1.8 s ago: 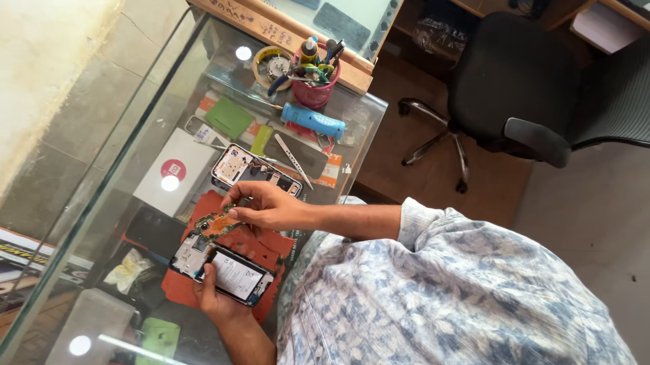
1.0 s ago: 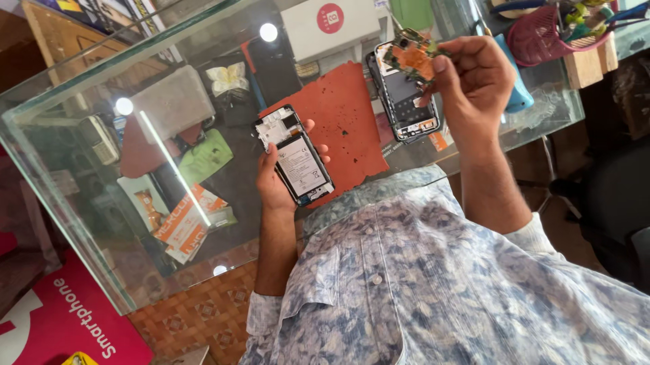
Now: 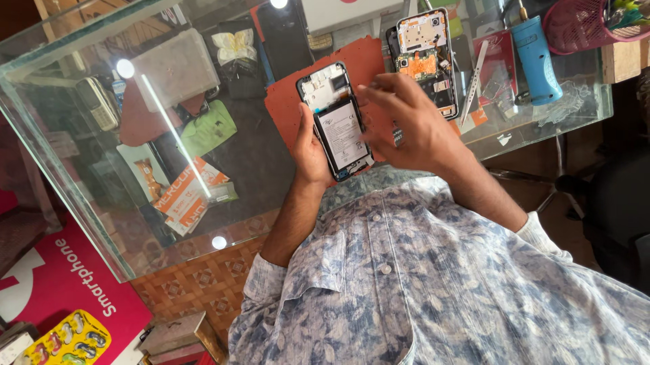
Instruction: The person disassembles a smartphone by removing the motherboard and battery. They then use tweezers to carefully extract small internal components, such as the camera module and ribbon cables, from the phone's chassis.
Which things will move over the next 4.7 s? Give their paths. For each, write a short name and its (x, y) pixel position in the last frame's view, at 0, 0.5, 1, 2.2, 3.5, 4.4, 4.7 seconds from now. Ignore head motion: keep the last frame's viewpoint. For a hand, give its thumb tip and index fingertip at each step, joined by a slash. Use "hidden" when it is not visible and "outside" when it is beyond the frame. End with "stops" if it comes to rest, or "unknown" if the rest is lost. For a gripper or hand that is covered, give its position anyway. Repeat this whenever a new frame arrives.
phone chassis with blue strip: (336, 122) (335, 123) (338, 110) (373, 119) (377, 107) (359, 119) (355, 119)
phone battery with white label: (342, 135) (337, 140) (359, 136) (500, 55) stops
left hand: (298, 107)/(350, 94) (301, 108)/(346, 96) (304, 96)/(350, 81) (372, 114)/(379, 95) (385, 117)/(384, 90) (314, 105)/(334, 66) (313, 102)/(336, 64)
right hand: (368, 136)/(369, 86) (353, 167)/(351, 93) (373, 127)/(386, 100) (420, 71)/(423, 63) (392, 92)/(404, 82) (485, 33)/(474, 29) (525, 49)/(519, 44)

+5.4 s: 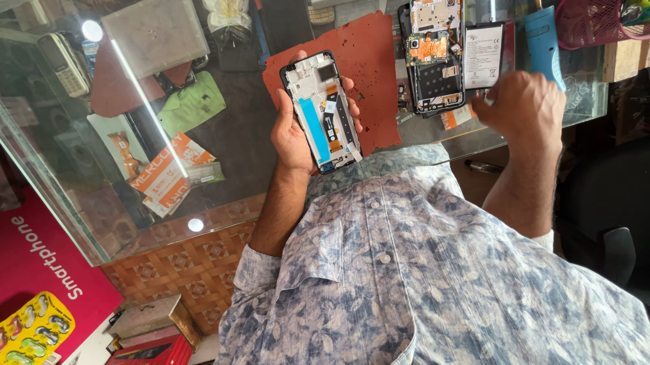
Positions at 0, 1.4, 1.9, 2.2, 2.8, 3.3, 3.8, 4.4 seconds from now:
phone chassis with blue strip: (322, 112) (258, 127) (265, 118) (261, 118) (277, 133) (305, 137) (305, 136) (308, 133)
metal tweezers: hidden (344, 95) (349, 75) (363, 65) (424, 92) (376, 127) (364, 127) (364, 139)
left hand: (275, 89)/(305, 50) (241, 92)/(271, 41) (257, 90)/(321, 57) (264, 87)/(321, 60) (292, 98)/(347, 76) (312, 100)/(364, 88) stops
right hand: (480, 101)/(495, 102) (369, 113)/(388, 106) (375, 92)/(385, 90) (384, 95)/(391, 74) (430, 85)/(437, 68) (386, 96)/(405, 93) (380, 92)/(396, 94) (374, 101)/(384, 108)

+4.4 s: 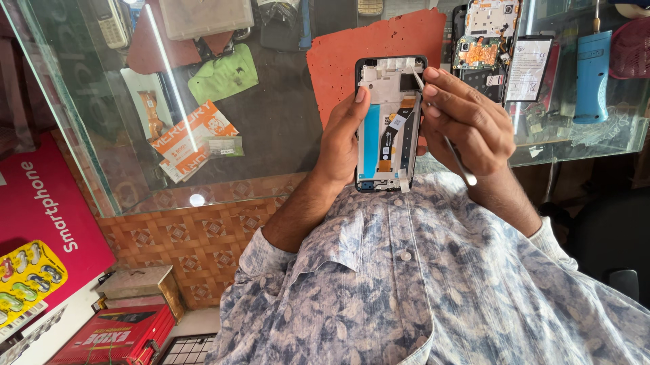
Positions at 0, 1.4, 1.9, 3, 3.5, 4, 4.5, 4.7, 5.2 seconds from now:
phone chassis with blue strip: (388, 123) (364, 118) (324, 106) stops
orange and green motherboard: (479, 52) (479, 52) (479, 52) (479, 52) (479, 52) (458, 52) (482, 52) (490, 50) (494, 46)
phone back housing: (487, 43) (487, 43) (487, 43) (487, 43) (487, 43) (464, 60) (486, 60) (493, 56) (496, 54)
phone chassis with black rim and ribbon cable: hidden hidden hidden hidden (450, 34) (450, 48) (449, 61) stops
metal tweezers: hidden (413, 99) (412, 111) (576, 84) (558, 36) stops
small white tape strip: (398, 64) (383, 38) (383, 41) (341, 24) stops
left hand: (357, 90)/(407, 90) (363, 100)/(348, 76) (386, 86)/(383, 43) (376, 83)/(356, 51) (438, 151)/(408, 63) (406, 109)/(388, 67) (440, 79)/(424, 67) (442, 69)/(427, 71) (438, 63)/(421, 70)
right hand: (419, 106)/(428, 114) (401, 68)/(399, 67) (400, 84)/(397, 75) (534, 96)/(558, 59) (469, 98)/(523, 58) (444, 90)/(502, 44) (466, 94)/(517, 55) (474, 89)/(519, 54) (480, 84)/(521, 52)

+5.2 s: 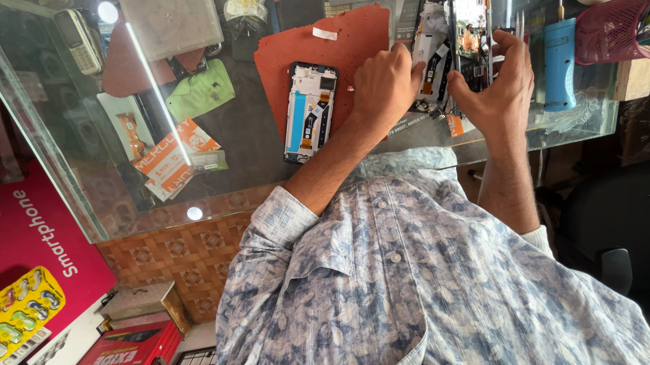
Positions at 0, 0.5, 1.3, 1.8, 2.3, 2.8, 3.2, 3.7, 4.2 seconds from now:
orange and green motherboard: (470, 41) (475, 37) (472, 35) (470, 32) (418, 40) stops
phone back housing: (472, 49) (474, 45) (472, 41) (468, 41) (422, 50) (420, 57) stops
phone chassis with black rim and ribbon cable: (432, 58) (424, 54) (433, 39) (386, 43) (348, 99) (365, 145) (332, 147) (339, 160) (334, 160)
metal tweezers: (520, 25) (520, 25) (520, 25) (520, 25) (520, 25) (520, 25) (526, 34) (532, 42) (535, 48)
left hand: (418, 60)/(403, 68) (406, 57)/(394, 64) (447, 60)/outside (416, 46)/(386, 19) (355, 101)/(336, 65) (368, 134)/(347, 91) (323, 104)/(310, 95) (341, 122)/(331, 107) (331, 122)/(316, 106)
right hand: (461, 77)/(497, 42) (462, 71)/(498, 38) (461, 66)/(498, 31) (461, 70)/(494, 32) (399, 81)/(446, 36) (395, 113)/(398, 87) (493, 58)/(496, 52) (539, 60)/(541, 43) (513, 67)/(494, 59)

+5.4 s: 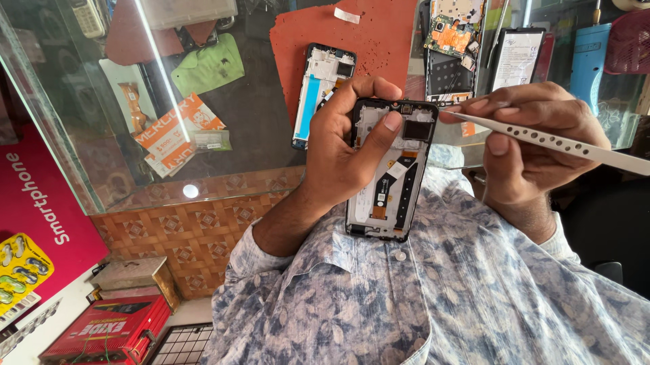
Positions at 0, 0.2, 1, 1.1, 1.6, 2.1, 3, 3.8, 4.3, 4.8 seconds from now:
phone chassis with black rim and ribbon cable: (391, 170) (394, 174) (400, 180) (401, 180) (402, 180) (404, 184) (416, 189) (419, 192) stops
metal tweezers: (548, 141) (530, 140) (536, 165) (536, 173) (535, 174) (522, 187) (547, 119) (549, 110) stops
left hand: (393, 120)/(391, 96) (399, 123)/(397, 106) (409, 142)/(407, 114) (410, 141)/(408, 111) (410, 143)/(409, 114) (412, 144)/(412, 119) (421, 153)/(423, 129) (421, 161)/(426, 138) (421, 159)/(426, 142) (420, 163)/(427, 144)
right hand: (491, 116)/(498, 103) (474, 125)/(480, 121) (478, 121)/(486, 122) (485, 137)/(491, 133) (477, 144)/(490, 136) (468, 146)/(478, 140) (495, 124)/(520, 109) (498, 118)/(512, 111) (498, 121)/(509, 115) (498, 123)/(503, 118)

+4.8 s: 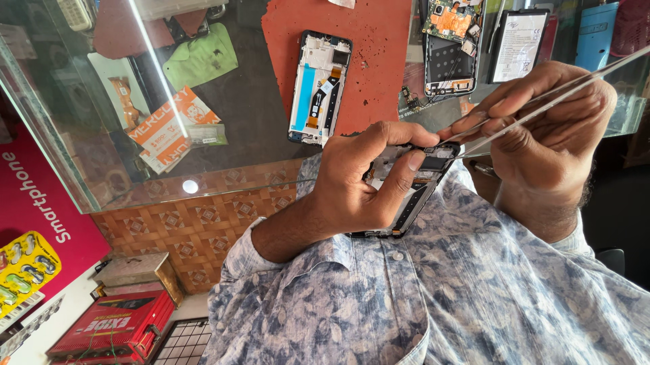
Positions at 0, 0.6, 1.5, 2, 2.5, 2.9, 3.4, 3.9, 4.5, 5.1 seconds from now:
phone chassis with black rim and ribbon cable: (416, 190) (417, 189) (397, 179) (327, 132) (314, 134) (343, 141) (345, 129) (226, 78) (199, 86) (217, 72)
metal tweezers: hidden hidden (603, 94) (522, 48) (538, 102) (575, 71) stops
left hand: (417, 157)/(424, 139) (414, 157)/(423, 147) (394, 141)/(393, 137) (318, 82)/(313, 78) (299, 88)/(294, 84) (342, 97)/(341, 97) (342, 90)/(328, 64) (212, 36)/(183, 11) (168, 44)/(220, 6) (234, 45)/(171, 13)
right hand: (498, 116)/(503, 111) (495, 117)/(505, 117) (558, 100)/(561, 87) (514, 87)/(526, 60) (539, 109)/(537, 98) (514, 78)/(518, 78) (402, 80)/(411, 77) (404, 88)/(408, 91) (398, 96)/(404, 99) (396, 98)/(401, 99)

